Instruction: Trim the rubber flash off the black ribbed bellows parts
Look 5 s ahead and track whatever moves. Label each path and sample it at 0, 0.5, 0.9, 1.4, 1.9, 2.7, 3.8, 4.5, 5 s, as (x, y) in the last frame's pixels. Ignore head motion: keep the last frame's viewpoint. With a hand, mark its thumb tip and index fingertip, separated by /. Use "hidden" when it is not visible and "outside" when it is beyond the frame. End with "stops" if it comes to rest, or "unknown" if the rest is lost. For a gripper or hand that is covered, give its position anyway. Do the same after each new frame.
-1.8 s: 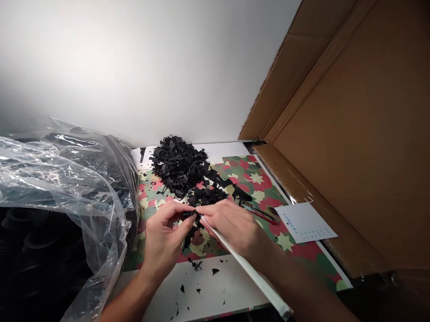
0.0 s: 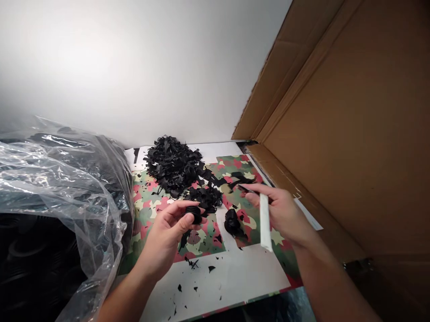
white stick tool: (265, 222) (241, 237) (250, 230) (230, 248) (227, 246) (226, 241) (225, 268) (294, 239) (260, 265)
black ribbed rubber bellows: (193, 215) (189, 214) (189, 212) (189, 212) (190, 212) (190, 214) (190, 212) (174, 207) (197, 227)
black ribbed rubber bellows: (233, 223) (233, 223) (233, 223) (233, 223) (233, 223) (233, 223) (233, 223) (233, 223) (227, 213)
small metal snips: (247, 190) (223, 203) (208, 192) (198, 208) (197, 209) (200, 206) (255, 199) stops
left hand: (196, 212)/(198, 206) (195, 214)/(196, 202) (192, 211)/(193, 202) (192, 213)/(192, 203) (192, 212)/(192, 204) (192, 213)/(194, 205) (202, 221)/(193, 200) (182, 212)/(182, 201) (220, 227)/(213, 214)
right hand: (243, 191)/(236, 188) (224, 207)/(222, 218) (213, 196)/(202, 190) (205, 211)/(192, 199) (205, 210)/(194, 201) (210, 204)/(200, 196) (193, 218)/(196, 216) (242, 192)/(241, 207) (229, 220)/(235, 226)

